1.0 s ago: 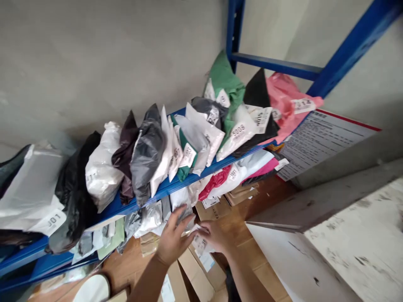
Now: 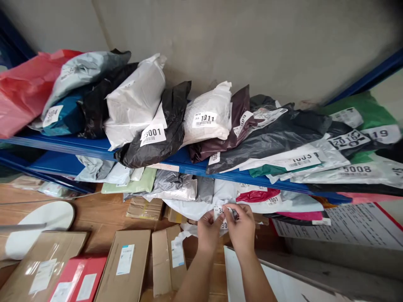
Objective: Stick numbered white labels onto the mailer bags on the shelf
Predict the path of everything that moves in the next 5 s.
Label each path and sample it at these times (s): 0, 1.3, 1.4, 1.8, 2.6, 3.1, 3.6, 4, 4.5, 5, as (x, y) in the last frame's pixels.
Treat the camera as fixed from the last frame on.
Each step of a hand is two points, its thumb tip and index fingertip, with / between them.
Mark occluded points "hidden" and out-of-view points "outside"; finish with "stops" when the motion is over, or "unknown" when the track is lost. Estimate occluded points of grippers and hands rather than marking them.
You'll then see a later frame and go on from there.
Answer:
strip of numbered white labels: (222, 225) (208, 218) (208, 221) (193, 221) (182, 209) (182, 220) (171, 196) (175, 198) (174, 196) (150, 218)
white label 3003: hidden hidden hidden (193, 204) (184, 197) (184, 196) hidden hidden hidden hidden
white label 3004: hidden (209, 219) (208, 218) (193, 219) (182, 209) (181, 207) (171, 182) (173, 184) (171, 185) (175, 183)
white label 3005: hidden hidden (209, 233) (194, 234) (185, 225) (180, 220) (171, 195) (176, 193) (175, 194) (151, 205)
white label 3006: hidden hidden hidden hidden hidden (179, 235) (177, 218) (175, 206) (164, 213) (150, 222)
left hand: (223, 210)/(220, 220) (204, 195)/(204, 204) (207, 199)/(204, 208) (193, 214)/(190, 219) (179, 191)/(181, 202) (179, 208)/(174, 219) (166, 183)/(171, 186) (170, 180)/(171, 189) (171, 179)/(171, 189) (145, 200)/(149, 211)
right hand: (225, 205)/(224, 206) (208, 190)/(206, 192) (209, 190)/(207, 192) (212, 194)/(207, 187) (185, 193)/(186, 195) (187, 189)/(188, 191) (172, 183)/(177, 176) (173, 179)/(179, 177) (172, 179)/(178, 181) (176, 179)/(184, 178)

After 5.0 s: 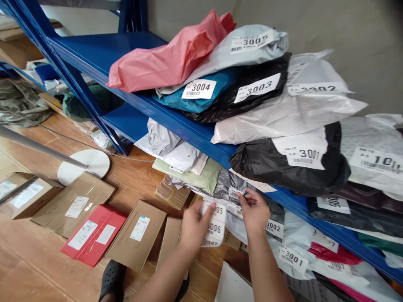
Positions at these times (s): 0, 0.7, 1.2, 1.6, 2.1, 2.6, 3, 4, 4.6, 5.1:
strip of numbered white labels: (214, 224) (157, 249) (149, 232) (149, 232) (161, 215) (182, 201) (186, 219) (226, 276) (252, 288) (279, 271)
pale pinkish-gray mailer bag: hidden hidden hidden hidden (248, 208) (248, 208) (248, 208) (248, 208) (241, 194) (247, 190)
white label 3005: (215, 210) (160, 238) (152, 223) (152, 225) (162, 209) (184, 193) (188, 210) (230, 281) hidden hidden
white label 3006: (213, 228) (154, 260) (146, 241) (146, 243) (158, 223) (181, 207) (185, 226) hidden hidden hidden
left hand: (212, 202)/(209, 213) (158, 229)/(158, 242) (149, 216)/(147, 229) (149, 217)/(148, 230) (157, 204)/(159, 217) (182, 192)/(186, 196) (187, 210)/(190, 215) (238, 211)/(254, 203) (241, 191)/(238, 187) (256, 223)/(265, 208)
right hand: (241, 191)/(245, 192) (194, 160)/(190, 154) (195, 156)/(193, 150) (196, 154)/(193, 148) (191, 168)/(188, 164) (183, 190)/(186, 189) (190, 208)/(190, 209) (240, 290)/(231, 277) outside (286, 262)/(282, 241)

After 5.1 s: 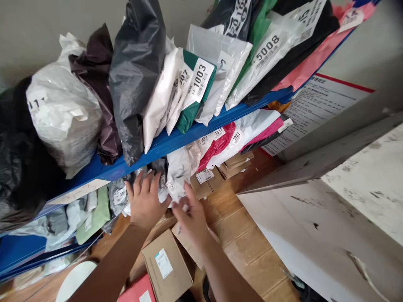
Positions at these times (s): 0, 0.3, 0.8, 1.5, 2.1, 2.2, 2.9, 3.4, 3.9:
strip of numbered white labels: (183, 210) (198, 218) (192, 225) (192, 212) (185, 220) (184, 221) (192, 209) (196, 200) (194, 199)
large white mailer bag: (178, 172) (178, 172) (178, 172) (171, 169) (175, 176) (176, 178) (158, 175) stops
flat gray mailer bag: (160, 172) (155, 168) (154, 173) (154, 167) (158, 172) (157, 172) (140, 176) stops
white label 3001: (184, 187) (184, 187) (184, 187) (184, 187) (184, 187) (179, 186) (148, 183) stops
left hand: (163, 190)/(157, 174) (150, 183)/(150, 182) (152, 182)/(152, 188) (153, 189)/(154, 196) (161, 184)/(159, 185) (158, 186)/(158, 186) (159, 192)/(150, 190) stops
right hand: (174, 203)/(182, 181) (151, 210)/(161, 177) (194, 197)/(198, 191) (162, 186)/(154, 177) unknown

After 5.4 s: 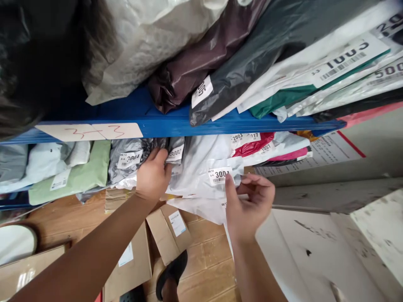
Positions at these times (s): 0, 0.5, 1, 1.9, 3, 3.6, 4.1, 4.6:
strip of numbered white labels: (201, 208) (195, 210) (183, 215) (175, 232) (184, 217) (181, 215) (185, 212) (183, 219)
large white mailer bag: (207, 165) (204, 161) (201, 164) (215, 161) stops
flat gray mailer bag: (176, 151) (164, 146) (164, 147) (186, 155) (187, 153) (178, 160) stops
pale pinkish-gray mailer bag: (159, 147) (154, 145) (152, 145) (160, 155) (165, 161) (151, 154) (139, 152) (141, 153)
crinkled dark gray mailer bag: (128, 159) (128, 159) (128, 159) (128, 159) (128, 159) (120, 156) (108, 153) (110, 153)
white label 3002: (176, 154) (169, 151) (163, 148) (197, 162) (197, 165) (196, 168) (196, 170) (199, 175)
white label 3004: (130, 159) (130, 159) (130, 159) (130, 159) (130, 159) (120, 154) (103, 153) (106, 154)
left hand: (166, 162)/(169, 160) (158, 158)/(156, 161) (160, 159)/(159, 161) (156, 177)/(168, 168) (163, 183)/(162, 166) (136, 170)/(141, 164) (126, 166)/(131, 164) (127, 167)/(132, 167)
right hand: (228, 177)/(241, 175) (200, 177)/(200, 166) (201, 199)/(197, 194) (180, 210)/(175, 200) (198, 167)/(203, 179) (199, 170)/(207, 187) (201, 173)/(208, 192) (204, 179)/(207, 195)

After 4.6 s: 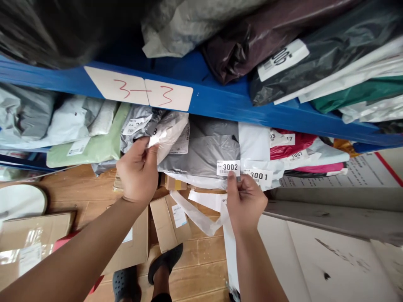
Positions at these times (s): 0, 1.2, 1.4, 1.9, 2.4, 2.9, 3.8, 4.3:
strip of numbered white labels: (203, 211) (187, 226) (180, 220) (174, 218) (170, 218) (158, 223) (177, 193) (179, 192)
flat gray mailer bag: (208, 148) (220, 143) stops
pale pinkish-gray mailer bag: (169, 133) (197, 145) (191, 148) (181, 146) (182, 146) (182, 147) (170, 163) (170, 163)
crinkled dark gray mailer bag: (139, 126) (155, 137) (155, 137) (143, 121) (143, 120) (149, 131) (158, 135) (150, 132)
white label 3004: (136, 126) (160, 139) (160, 139) hidden hidden hidden (165, 143) (171, 145)
left hand: (154, 144)/(157, 145) (185, 175)/(194, 157) (169, 172)/(178, 166) (138, 139)/(148, 118) (136, 137)/(146, 116) (149, 147)/(143, 125) (156, 149)/(155, 136) (164, 146)/(168, 148)
right hand: (232, 173)/(232, 191) (200, 172)/(202, 171) (202, 157)/(199, 169) (200, 156)/(202, 177) (200, 160)/(202, 179) (190, 163)/(191, 182) (179, 140)/(182, 129) (183, 142)/(165, 130)

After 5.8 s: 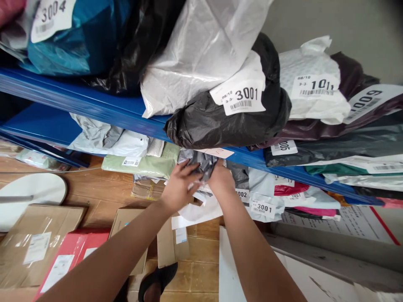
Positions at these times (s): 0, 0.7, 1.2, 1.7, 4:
strip of numbered white labels: (198, 214) (193, 223) (196, 195) (200, 205) hidden
crinkled dark gray mailer bag: (200, 164) (192, 167) stops
white label 3005: hidden (196, 213) (198, 183) (201, 174) (199, 172)
white label 3006: hidden hidden (198, 199) (205, 201) (161, 169)
left hand: (197, 181)/(201, 178) (200, 209)/(204, 214) (194, 178)/(193, 191) (201, 182)/(198, 193) (131, 154)/(146, 146)
right hand: (206, 175)/(210, 170) (201, 205)/(202, 201) (200, 181)/(200, 180) (207, 167)/(206, 166) unknown

